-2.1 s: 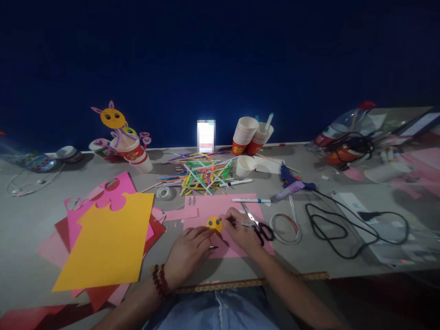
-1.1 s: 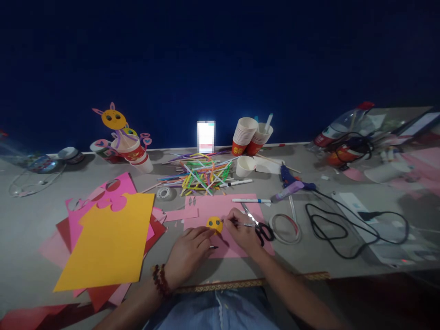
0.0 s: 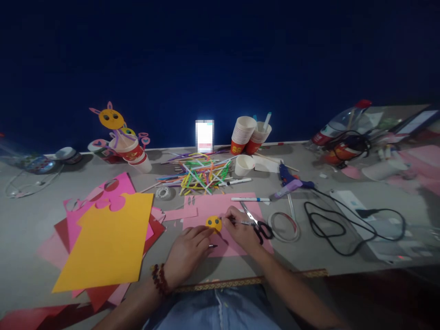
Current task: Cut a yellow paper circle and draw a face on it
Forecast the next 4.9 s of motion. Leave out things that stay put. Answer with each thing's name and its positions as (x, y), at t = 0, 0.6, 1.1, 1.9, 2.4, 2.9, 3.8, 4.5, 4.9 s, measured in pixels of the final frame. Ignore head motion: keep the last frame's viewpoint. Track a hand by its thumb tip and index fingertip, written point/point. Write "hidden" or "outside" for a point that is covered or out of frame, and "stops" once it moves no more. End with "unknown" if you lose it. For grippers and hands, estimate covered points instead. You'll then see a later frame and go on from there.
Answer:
right hand: (225, 216)/(228, 223) (224, 216)/(226, 223) (226, 213)/(228, 216) (222, 224)/(223, 229) stops

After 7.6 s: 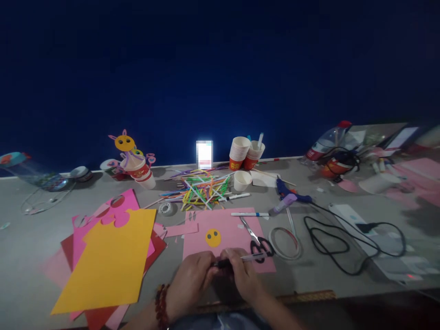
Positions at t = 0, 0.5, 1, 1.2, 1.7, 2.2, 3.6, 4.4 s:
black marker pen: (242, 259) (235, 247) (212, 213) (215, 218) (215, 218) (214, 203) stops
white marker with red end: (269, 159) (269, 159) (269, 159) (269, 159) (269, 159) (269, 159) hidden (248, 225)
left hand: (217, 267)/(215, 272) (212, 256)/(213, 262) (208, 213)/(206, 215) (207, 211)/(206, 207) (212, 215)/(209, 212) (207, 206)/(209, 206) (191, 239)/(196, 240) (225, 234)/(224, 236)
right hand: (229, 247)/(219, 263) (225, 238)/(221, 257) (250, 218)/(251, 223) (254, 215)/(250, 214) (258, 217)/(251, 215) (257, 218)/(249, 216) unknown

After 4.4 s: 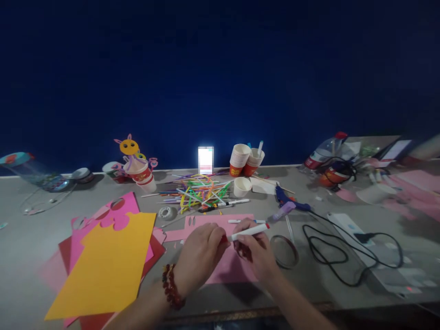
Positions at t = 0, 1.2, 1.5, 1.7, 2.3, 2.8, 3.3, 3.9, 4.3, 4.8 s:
white marker with red end: (249, 232) (236, 205) (190, 172) (199, 178) (225, 209) (238, 251) (233, 278) (268, 268) (285, 247) (264, 268)
red marker cap: (226, 241) (106, 186) (77, 173) (87, 180) (128, 205) (153, 287) (181, 221) (189, 232) (189, 239) (193, 247)
red paper cup figure with yellow bunny face: (138, 171) (138, 171) (138, 171) (138, 167) (148, 186) (215, 232) (209, 256) (212, 262) (214, 266) (218, 272)
white paper cup: (149, 186) (149, 186) (149, 186) (149, 186) (166, 216) (221, 274) (218, 309) (219, 310) (219, 310) hidden
right hand: (237, 235)/(240, 237) (217, 200)/(219, 202) (178, 168)/(176, 167) (187, 172)/(182, 175) (209, 211)/(211, 192) (216, 264)/(227, 227) (213, 295)/(220, 247) (251, 287)/(243, 252) (259, 230)/(252, 228) (239, 249)/(236, 249)

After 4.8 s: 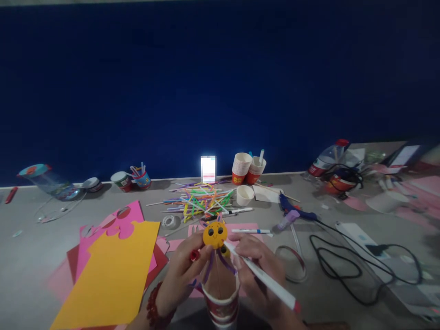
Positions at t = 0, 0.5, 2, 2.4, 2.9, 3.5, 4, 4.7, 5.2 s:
white marker with red end: (265, 277) (256, 274) (259, 273) (251, 281) (242, 289) stops
right hand: (239, 257)/(236, 257) (235, 255)/(232, 255) (239, 256)/(235, 254) (230, 259)/(227, 262) (225, 258)/(219, 267) (220, 257)/(216, 266) stops

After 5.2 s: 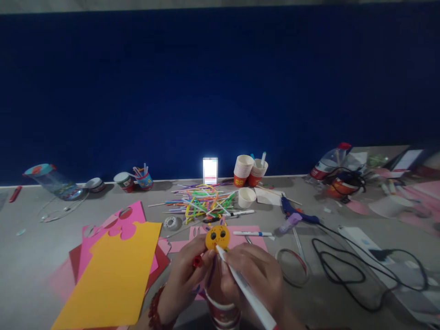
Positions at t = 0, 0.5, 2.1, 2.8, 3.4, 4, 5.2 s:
white marker with red end: (247, 290) (289, 275) hidden (254, 256) (243, 243) (242, 243) (245, 223)
red marker cap: (197, 262) (191, 255) (171, 270) (192, 274) (185, 263) (182, 258) hidden
red paper cup figure with yellow bunny face: (221, 287) (218, 281) (211, 294) (224, 244) (209, 229) (208, 229) (149, 181)
left hand: (214, 252)/(223, 250) (206, 246)/(214, 242) (183, 268)/(201, 245) (201, 272)/(203, 244) (195, 254)/(194, 235) (189, 251)/(189, 236) (154, 191)/(142, 181)
right hand: (226, 258)/(221, 267) (273, 254)/(258, 236) unknown

